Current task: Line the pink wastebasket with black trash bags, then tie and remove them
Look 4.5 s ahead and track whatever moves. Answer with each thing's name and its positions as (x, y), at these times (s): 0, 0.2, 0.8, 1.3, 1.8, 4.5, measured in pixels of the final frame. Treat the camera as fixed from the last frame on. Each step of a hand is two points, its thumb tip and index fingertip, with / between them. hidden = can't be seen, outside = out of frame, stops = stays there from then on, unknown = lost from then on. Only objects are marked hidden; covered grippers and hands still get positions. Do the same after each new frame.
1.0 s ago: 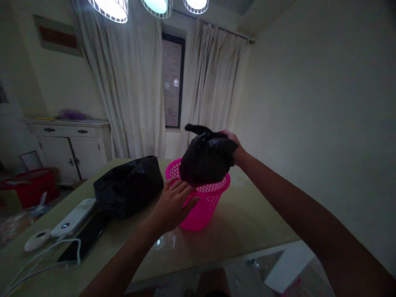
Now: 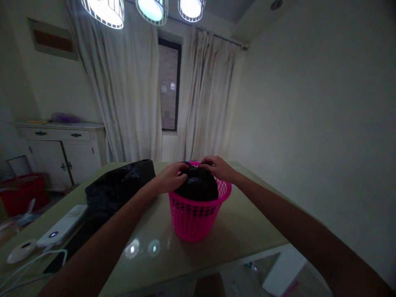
black trash bag with rubbish: (197, 186) (198, 186) (197, 185) (195, 183) (196, 180) (193, 200)
left hand: (185, 173)/(192, 172) (192, 173)/(191, 175) (195, 168)/(194, 171) (182, 161)/(180, 167) (177, 161)/(174, 163) (172, 205)/(174, 202)
right hand: (199, 166)/(200, 168) (200, 162)/(200, 164) (200, 169)/(204, 165) (212, 168)/(213, 169) (215, 164)/(212, 163) (216, 199)/(214, 195)

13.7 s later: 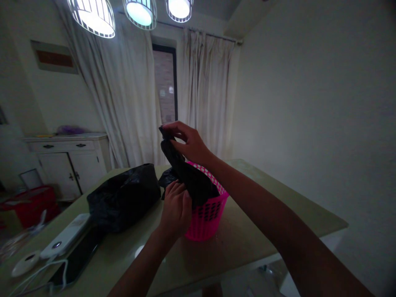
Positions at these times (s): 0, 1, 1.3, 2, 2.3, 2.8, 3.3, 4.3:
black trash bag with rubbish: (193, 180) (189, 171) (195, 191) (189, 181) (185, 177) (176, 177) (162, 176) (165, 173)
left hand: (190, 194)/(195, 200) (152, 153)/(147, 137) (166, 161)/(172, 144) (161, 150)/(164, 161) (168, 158)/(169, 165) (162, 155)/(177, 153) (169, 159)/(174, 162) (167, 165)/(172, 163)
right hand: (167, 142)/(164, 130) (235, 143)/(230, 143) (176, 185)/(175, 174) (218, 167)/(228, 167) (223, 155)/(223, 153) (189, 145)/(192, 151) (166, 183)/(166, 172) (176, 174)/(180, 178)

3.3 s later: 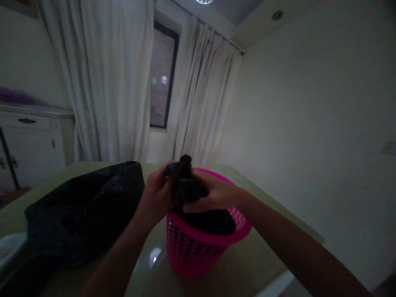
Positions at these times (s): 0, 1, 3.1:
black trash bag with rubbish: (199, 213) (204, 209) (261, 175)
left hand: (184, 168)/(186, 172) (177, 176)/(185, 174) (155, 173)/(154, 167)
right hand: (181, 207)/(175, 186) (192, 192)/(193, 196) (273, 160)/(273, 160)

